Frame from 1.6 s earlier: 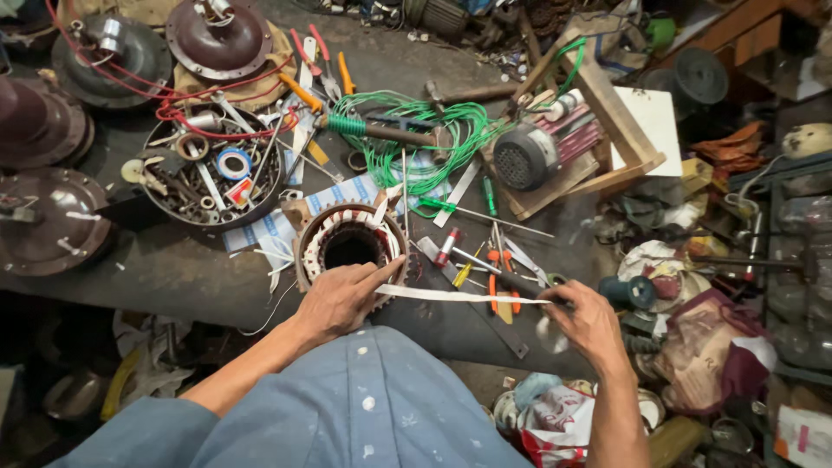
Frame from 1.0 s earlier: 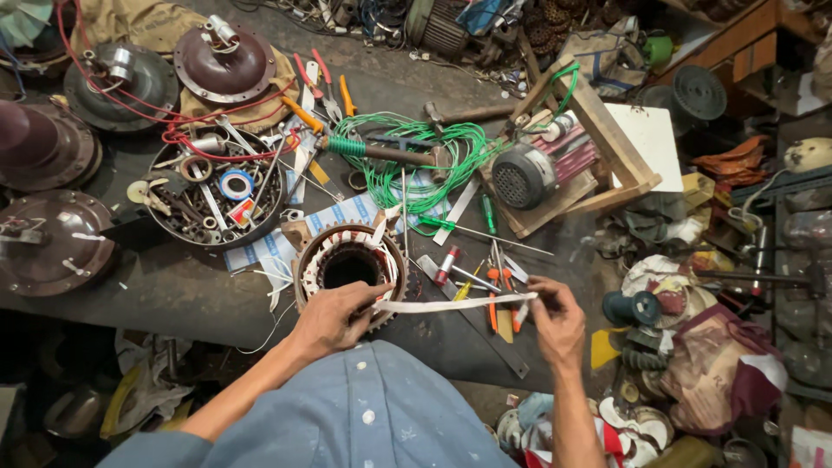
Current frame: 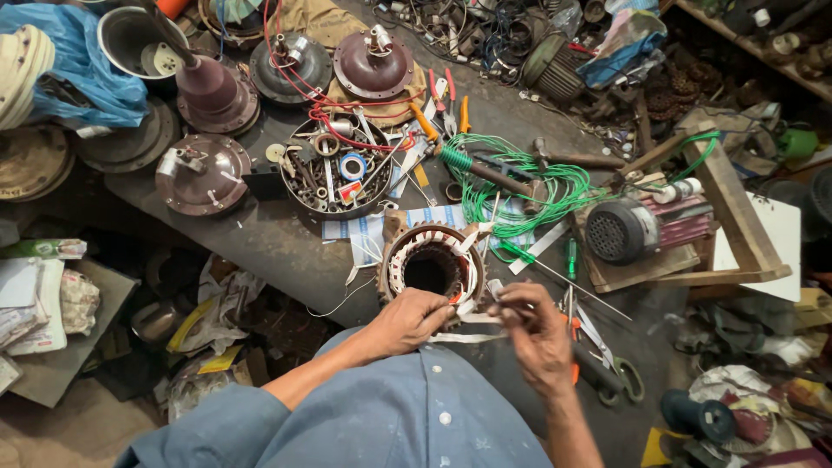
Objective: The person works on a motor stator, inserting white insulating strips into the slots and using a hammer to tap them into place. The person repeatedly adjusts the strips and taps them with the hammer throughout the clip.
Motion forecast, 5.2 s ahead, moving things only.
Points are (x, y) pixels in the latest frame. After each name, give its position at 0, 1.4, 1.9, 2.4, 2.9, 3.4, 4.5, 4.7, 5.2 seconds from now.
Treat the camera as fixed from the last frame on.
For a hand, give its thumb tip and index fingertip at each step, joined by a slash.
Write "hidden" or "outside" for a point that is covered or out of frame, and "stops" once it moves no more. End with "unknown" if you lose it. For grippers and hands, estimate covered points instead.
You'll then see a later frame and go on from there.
white cloth insulating strip: (471, 335) (465, 354) (457, 331) (449, 323) (426, 325) (425, 330) (447, 355) (445, 353) (455, 339)
left hand: (451, 310)/(447, 318) (447, 342)/(434, 345) (442, 358)/(442, 363) (442, 357)/(438, 362) (442, 353)/(440, 358) (439, 354)/(435, 359) (406, 343)/(405, 343) (405, 334)/(401, 324) (426, 348)/(411, 315)
right hand: (502, 314)/(503, 301) (468, 340)/(465, 328) (443, 297)/(443, 289) (431, 292)/(431, 289) (430, 296)/(430, 294) (421, 304)/(423, 305) (426, 304)/(411, 309) (424, 307)/(407, 299) (424, 304)/(405, 298)

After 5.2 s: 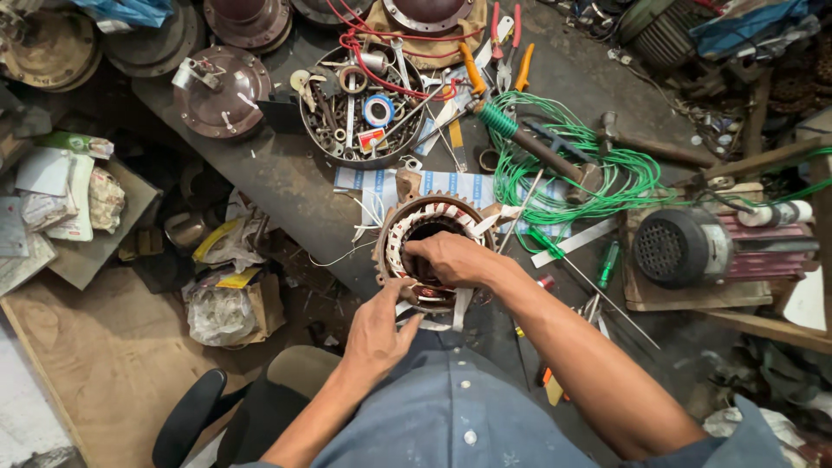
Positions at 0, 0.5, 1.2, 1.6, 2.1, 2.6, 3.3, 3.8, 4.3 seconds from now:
white cloth insulating strip: (455, 312) (454, 308) (454, 298) (431, 263) (442, 264) (443, 262) (448, 254) (452, 263) (452, 273)
left hand: (420, 314)/(411, 277) (415, 307)/(400, 273) (416, 310)/(400, 280) (417, 307)/(411, 279) (421, 304)/(421, 258) (414, 299)/(421, 294) (428, 270)/(435, 272) (427, 272)/(436, 282) (422, 308)/(431, 296)
right hand: (433, 268)/(415, 257) (431, 277)/(415, 263) (439, 272)/(433, 263) (460, 291)/(447, 272) (436, 316)/(434, 299) (430, 304)/(442, 298) (423, 307)/(438, 290) (420, 310)/(439, 297) (426, 310)/(441, 304)

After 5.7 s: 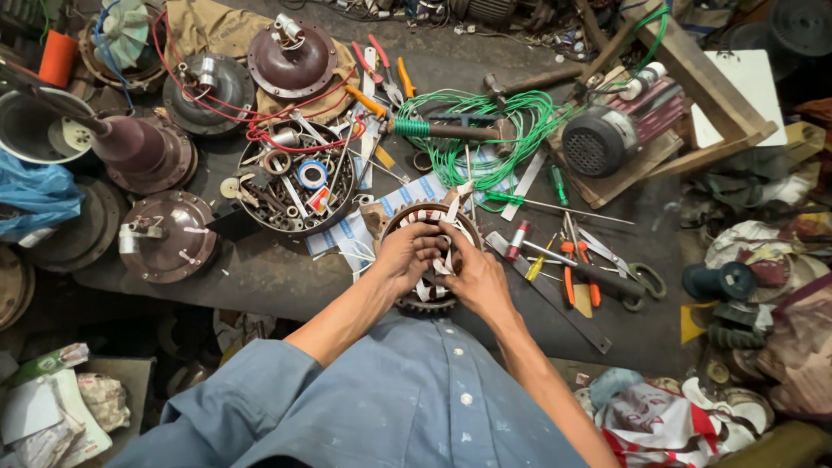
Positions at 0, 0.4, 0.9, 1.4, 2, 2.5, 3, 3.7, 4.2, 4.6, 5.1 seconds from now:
white cloth insulating strip: (439, 266) (427, 268) (424, 268) (434, 260) (464, 298) (519, 325) (500, 299) (463, 291) (467, 293) (472, 290) (478, 298)
left hand: (429, 226)/(437, 228) (420, 276)/(424, 253) (420, 328)/(426, 312) (429, 327)/(422, 316) (429, 328)/(419, 323) (430, 328)/(418, 321) (447, 327)/(438, 315) (459, 299)/(444, 275) (458, 301)/(442, 275) (462, 301)/(443, 279) (465, 307)/(450, 272)
right hand: (440, 281)/(445, 221) (445, 268)/(437, 259) (428, 268)/(437, 256) (443, 267)/(452, 238) (543, 281)/(533, 266) (577, 348)/(566, 351) (552, 309)/(543, 292) (463, 305)/(464, 297) (475, 294)/(471, 309) (481, 294)/(486, 310) (490, 302)/(499, 313)

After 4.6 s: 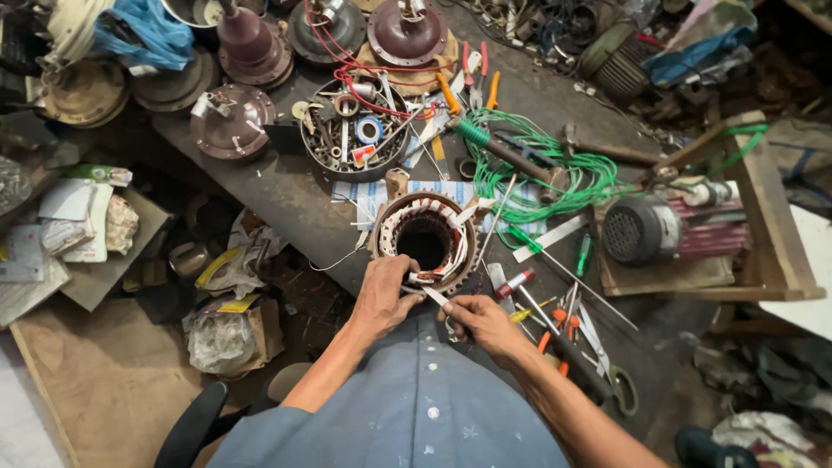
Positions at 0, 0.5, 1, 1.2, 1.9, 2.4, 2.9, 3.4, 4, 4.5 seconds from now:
white cloth insulating strip: (438, 298) (440, 305) (438, 299) (439, 293) (441, 293) (433, 290) (435, 281) stops
small red-headed mallet with black grip: (553, 330) (553, 330) (553, 330) (553, 330) (553, 330) (553, 330) (532, 336) (555, 337) (473, 349) (469, 345)
left hand: (421, 300)/(414, 270) (421, 306)/(424, 266) (420, 301)/(428, 260) (422, 299)/(430, 261) (417, 305)/(420, 266) (424, 307)/(414, 245) (431, 278)/(452, 229) (429, 275)/(467, 234) (435, 275)/(474, 236) (434, 273)/(476, 236)
right hand: (444, 307)/(441, 323) (446, 316)/(449, 332) (445, 312)/(448, 327) (446, 304)/(445, 322) (453, 316)/(452, 334) (443, 271)/(438, 291) (515, 282)/(517, 279) (541, 344)/(549, 337) (455, 353)/(474, 351) (450, 349)/(469, 345)

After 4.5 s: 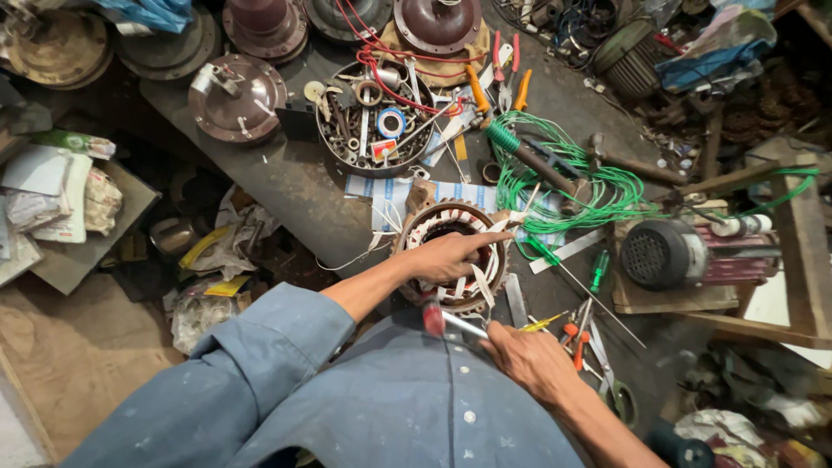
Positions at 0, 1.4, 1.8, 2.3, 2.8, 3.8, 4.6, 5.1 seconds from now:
white cloth insulating strip: (482, 286) (482, 286) (469, 312) (449, 303) (449, 308) (446, 307) (446, 314) (452, 311)
small red-headed mallet with black grip: (491, 338) (511, 336) (527, 325) (518, 295) (500, 299) (492, 307) (511, 328) (504, 311)
left hand: (467, 269)/(514, 232) (466, 268)/(504, 208) (450, 320)/(474, 286) (455, 326)/(482, 299) (452, 329)/(480, 299) (455, 326)/(479, 293) (447, 347)/(450, 340) (450, 347)/(450, 343)
right hand: (484, 346)/(503, 342) (502, 338)/(517, 341) (528, 327)/(518, 307) (515, 308)/(505, 269) (504, 307)/(494, 271) (488, 306)/(478, 259) (521, 337)/(482, 296) (514, 330)/(478, 280)

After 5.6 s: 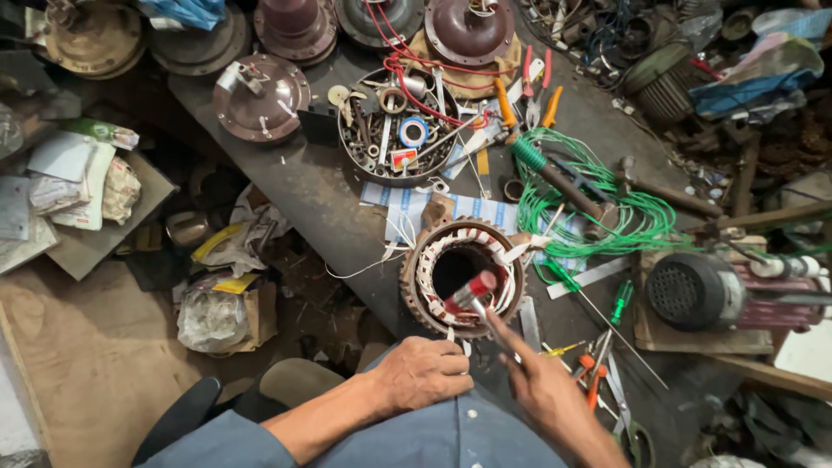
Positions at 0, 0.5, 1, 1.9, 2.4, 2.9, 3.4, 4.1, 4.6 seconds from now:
white cloth insulating strip: (459, 342) (463, 347) (467, 333) (474, 309) (505, 334) (508, 364) (476, 353) (482, 347) (483, 320)
small red-headed mallet with black grip: (507, 343) (515, 369) (572, 353) (556, 382) (556, 382) (556, 382) (556, 382) (556, 382) hidden
left hand: (454, 389)/(457, 382) (453, 389)/(453, 383) (481, 360)/(519, 350) (489, 290)/(522, 266) (479, 342)/(503, 326) (471, 342)/(506, 316) (473, 333)/(462, 328) (458, 336)/(458, 332) (458, 340)/(465, 347)
right hand: (498, 355)/(490, 299) (519, 384)/(490, 340) (566, 366)/(581, 330) (482, 335)/(486, 330) (552, 388)/(547, 375) (585, 355)/(587, 338) (487, 328)/(497, 312) (517, 319)/(517, 304) (484, 282)/(476, 272)

